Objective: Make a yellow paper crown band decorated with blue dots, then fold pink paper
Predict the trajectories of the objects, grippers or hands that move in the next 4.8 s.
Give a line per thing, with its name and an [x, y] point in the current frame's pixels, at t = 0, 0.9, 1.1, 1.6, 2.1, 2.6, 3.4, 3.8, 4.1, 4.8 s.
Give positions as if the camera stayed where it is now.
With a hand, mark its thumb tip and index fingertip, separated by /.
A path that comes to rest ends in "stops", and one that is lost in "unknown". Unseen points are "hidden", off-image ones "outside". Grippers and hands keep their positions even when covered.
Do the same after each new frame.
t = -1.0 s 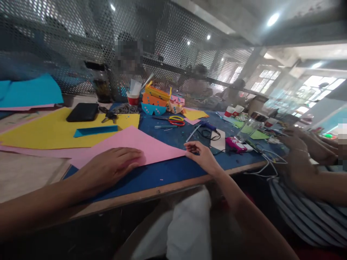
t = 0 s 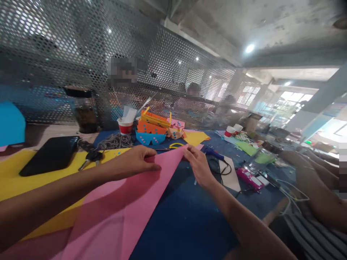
folded pink paper sheet: [125, 202] [140, 215] [139, 218] [138, 219] [137, 222] [137, 223] [136, 224] [135, 226] stops
left hand: [161, 167]/[145, 164] [166, 173]/[157, 177] [165, 171]/[156, 175] [170, 174]/[158, 178] [170, 173]/[159, 179] [169, 174]/[160, 179] [168, 176]/[160, 180] [171, 175]/[163, 179] [172, 174]/[162, 180] [173, 174]/[164, 180]
right hand: [183, 147]/[180, 149] [181, 154]/[175, 158] [179, 157]/[173, 161] [176, 158]/[172, 162] [175, 159]/[170, 163] [174, 160]/[170, 164] [173, 161]/[169, 165] [172, 163]/[169, 166] [173, 163]/[171, 165] [175, 161]/[173, 165]

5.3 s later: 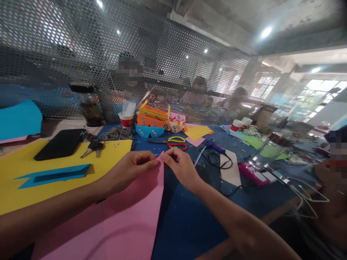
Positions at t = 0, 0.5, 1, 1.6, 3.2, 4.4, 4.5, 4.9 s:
folded pink paper sheet: [118, 212] [117, 215] [113, 216] [109, 218] [135, 197] [150, 196] [150, 200] [145, 211]
left hand: [160, 161]/[153, 170] [160, 160]/[153, 169] [160, 155]/[158, 159] [158, 152]/[154, 155] unknown
right hand: [161, 154]/[162, 160] [161, 154]/[162, 161] [157, 159]/[159, 165] [154, 165]/[157, 168] [162, 161]/[163, 164] [168, 148]/[171, 154] [166, 150]/[170, 156] [154, 165]/[160, 170]

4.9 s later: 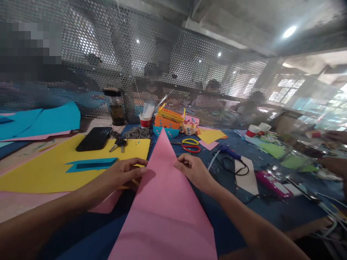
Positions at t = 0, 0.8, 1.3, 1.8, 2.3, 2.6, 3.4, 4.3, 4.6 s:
folded pink paper sheet: [164, 204] [167, 231] [167, 244] [168, 251] [168, 255] [173, 256] [182, 247] [183, 250] [174, 245]
left hand: [151, 169]/[150, 169] [154, 164]/[149, 167] [160, 175]/[155, 178] [155, 183]/[155, 185] [150, 185]/[154, 187] [149, 182]/[151, 184] [149, 164]/[150, 164] [158, 176]/[155, 178] [152, 168]/[147, 172]
right hand: [173, 163]/[177, 168] [164, 179]/[167, 186] [163, 179]/[162, 181] [160, 186]/[160, 188] [160, 188]/[160, 190] [161, 187]/[162, 189] [165, 180]/[166, 183] [166, 182]/[166, 182] [168, 182]/[168, 182]

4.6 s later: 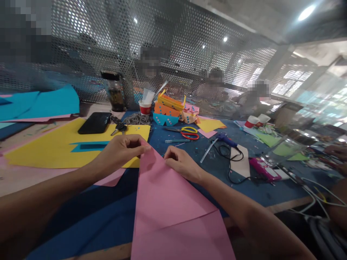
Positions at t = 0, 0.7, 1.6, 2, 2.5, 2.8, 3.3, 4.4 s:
folded pink paper sheet: [171, 212] [157, 194] [162, 176] [169, 177] [166, 167] [168, 171] [169, 174] [169, 174]
left hand: [152, 149]/[147, 153] [141, 137]/[140, 137] unknown
right hand: [167, 162]/[167, 163] [168, 158]/[169, 160] [179, 154]/[176, 146] [184, 153]/[182, 148] [202, 163]/[195, 155] [207, 169]/[199, 166] [204, 177]/[197, 171] [208, 179]/[200, 175]

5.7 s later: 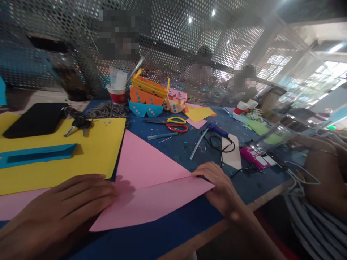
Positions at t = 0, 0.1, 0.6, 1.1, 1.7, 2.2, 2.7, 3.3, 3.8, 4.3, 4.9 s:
folded pink paper sheet: [151, 187] [150, 187] [152, 184] [151, 187] [151, 186] [151, 186] [151, 185] [149, 179] [154, 189] [161, 192] [185, 163]
left hand: [95, 206]/[117, 202] [94, 206]/[117, 202] [97, 207]/[117, 203] [101, 202]/[116, 201] [98, 202]/[118, 200] [97, 201]/[119, 199] [101, 200]/[119, 198] [100, 202]/[120, 200] [99, 202]/[121, 201] [117, 178]/[135, 166] [181, 131]/[173, 135]
right hand: [200, 178]/[191, 177] [200, 179]/[190, 176] [201, 180]/[191, 178] [201, 182]/[192, 180] [202, 181]/[192, 180] [200, 179]/[192, 179] [199, 179]/[192, 179] [197, 179]/[193, 180] [203, 179]/[194, 179] [208, 178]/[201, 173] [215, 154]/[215, 133]

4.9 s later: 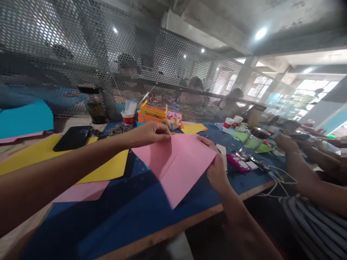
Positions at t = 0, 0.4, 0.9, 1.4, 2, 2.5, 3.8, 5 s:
folded pink paper sheet: [176, 160] [166, 124] [159, 142] [154, 115] [154, 171] [158, 175] [160, 183] [162, 185]
left hand: [173, 139]/[168, 143] [157, 105]/[153, 107] [135, 127]/[134, 132] [126, 119]/[126, 118] [124, 165]/[119, 171] [123, 168]/[119, 170] [127, 173]/[124, 173] [126, 173]/[126, 173]
right hand: [195, 153]/[195, 140] [191, 151]/[181, 144] [171, 151]/[170, 149] [177, 127]/[174, 121] [163, 157]/[161, 159] [169, 165]/[167, 166] [172, 161]/[173, 152] [176, 169]/[173, 165]

